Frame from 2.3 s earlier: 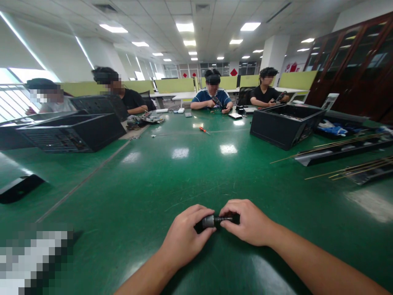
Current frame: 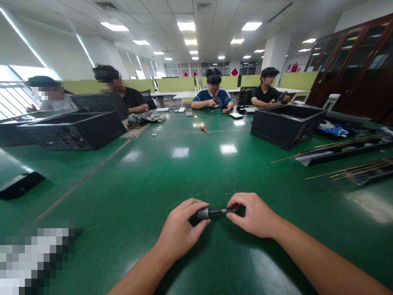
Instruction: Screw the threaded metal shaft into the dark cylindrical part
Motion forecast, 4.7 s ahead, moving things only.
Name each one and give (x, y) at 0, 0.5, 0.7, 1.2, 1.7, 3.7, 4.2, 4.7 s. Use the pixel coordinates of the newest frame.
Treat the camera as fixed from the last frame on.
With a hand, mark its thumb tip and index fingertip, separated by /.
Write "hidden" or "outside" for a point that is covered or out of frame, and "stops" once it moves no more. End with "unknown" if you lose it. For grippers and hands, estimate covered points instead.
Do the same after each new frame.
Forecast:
dark cylindrical part with metal shaft: (204, 214) (187, 193) (174, 187) (116, 205) (112, 230) (112, 230) (122, 224) (127, 221)
left hand: (206, 219)/(210, 207) (191, 197)/(191, 185) (181, 192)/(178, 187) (126, 207)/(122, 203) (143, 201)/(136, 183) unknown
right hand: (229, 215)/(228, 213) (229, 215)/(228, 213) (228, 217)/(227, 214) (227, 218)/(226, 215) (224, 219)/(221, 216) (219, 238)/(212, 229) stops

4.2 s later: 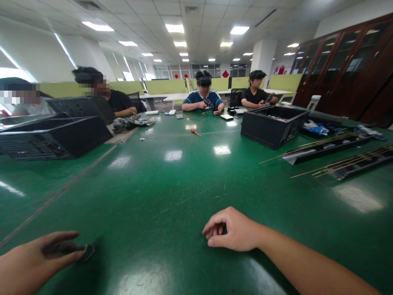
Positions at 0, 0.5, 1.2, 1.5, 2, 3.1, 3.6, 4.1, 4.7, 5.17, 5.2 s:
dark cylindrical part with metal shaft: (101, 242) (110, 236) (198, 217) (201, 220) (203, 222) (199, 218) (197, 217) (196, 215) (188, 207) (146, 198) (140, 199)
black coil spring: hidden hidden (207, 211) (214, 216) (218, 218) (215, 215) (219, 213) stops
right hand: (209, 248)/(201, 238) (208, 247)/(201, 235) (222, 224)/(211, 207) (218, 225)/(212, 214) (212, 224)/(211, 223) (218, 220)/(216, 217) (220, 217)/(217, 215) stops

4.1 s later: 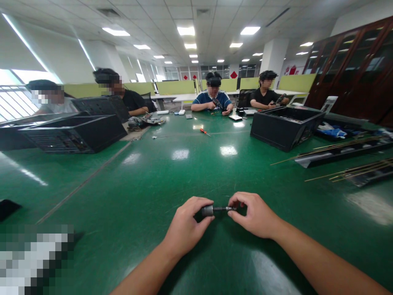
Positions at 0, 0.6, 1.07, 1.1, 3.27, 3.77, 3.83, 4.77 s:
dark cylindrical part with metal shaft: (209, 211) (201, 202) (161, 192) (156, 192) (128, 227) (162, 219) (166, 218) (210, 208)
black coil spring: (232, 208) (233, 208) (232, 209) (232, 209) hidden hidden hidden (213, 201)
left hand: (210, 217)/(214, 205) (204, 208)/(205, 197) (172, 194)/(168, 189) (168, 195)/(163, 191) unknown
right hand: (232, 213)/(230, 212) (231, 213)/(230, 211) (230, 214)/(230, 212) (230, 214)/(230, 212) (218, 233)/(213, 231) (218, 236)/(212, 231) (218, 237)/(212, 232) (237, 217)/(222, 195)

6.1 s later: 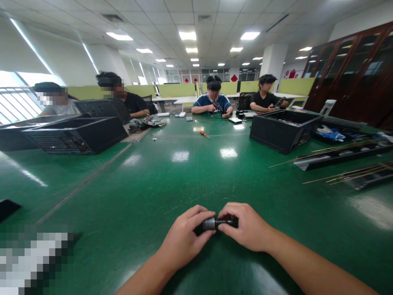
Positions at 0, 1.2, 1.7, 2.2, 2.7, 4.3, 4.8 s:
dark cylindrical part with metal shaft: (211, 224) (207, 221) (206, 220) (206, 219) (204, 218) (116, 205) (107, 229)
black coil spring: (223, 221) (221, 219) (220, 219) (221, 217) (227, 214) stops
left hand: (212, 229)/(218, 217) (209, 227)/(215, 215) (208, 225)/(214, 213) (207, 224)/(213, 212) (206, 223)/(211, 210) (124, 202)/(121, 200) (114, 199)/(105, 201)
right hand: (222, 227)/(219, 225) (224, 225)/(222, 221) (225, 223)/(222, 220) (225, 221)/(223, 219) stops

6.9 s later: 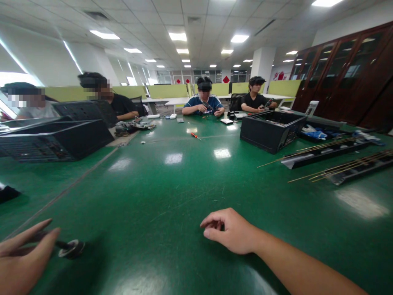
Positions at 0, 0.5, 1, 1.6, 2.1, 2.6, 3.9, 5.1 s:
dark cylindrical part with metal shaft: (70, 248) (70, 248) (71, 245) (201, 225) (197, 229) (195, 232) (193, 229) (192, 228)
black coil spring: hidden hidden hidden (203, 218) (212, 227) (212, 228) (209, 226) (208, 224)
right hand: (205, 236)/(200, 231) (204, 238)/(199, 233) (205, 239)/(199, 233) (212, 233)/(206, 204) (213, 237)/(207, 226) (207, 235)/(206, 235) (210, 232)/(208, 229) (211, 230)/(209, 227)

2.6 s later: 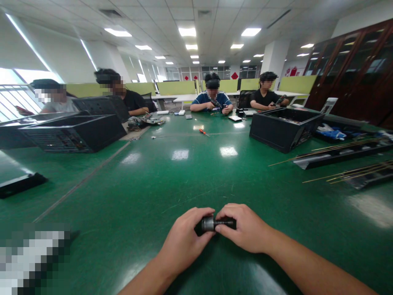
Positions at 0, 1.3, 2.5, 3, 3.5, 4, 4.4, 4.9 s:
dark cylindrical part with metal shaft: (209, 224) (207, 221) (206, 220) (206, 219) (203, 217) stops
black coil spring: (223, 222) (220, 220) (219, 218) (218, 218) (223, 214) (226, 214) (228, 214) (229, 212)
left hand: (210, 231)/(215, 214) (208, 226)/(212, 213) (207, 224)/(211, 213) (206, 223)/(212, 213) (204, 221)/(209, 211) stops
right hand: (218, 228)/(217, 228) (221, 226)/(219, 223) (222, 223)/(220, 220) (225, 222)/(222, 219) (225, 219)/(223, 216) (226, 218)/(224, 215) stops

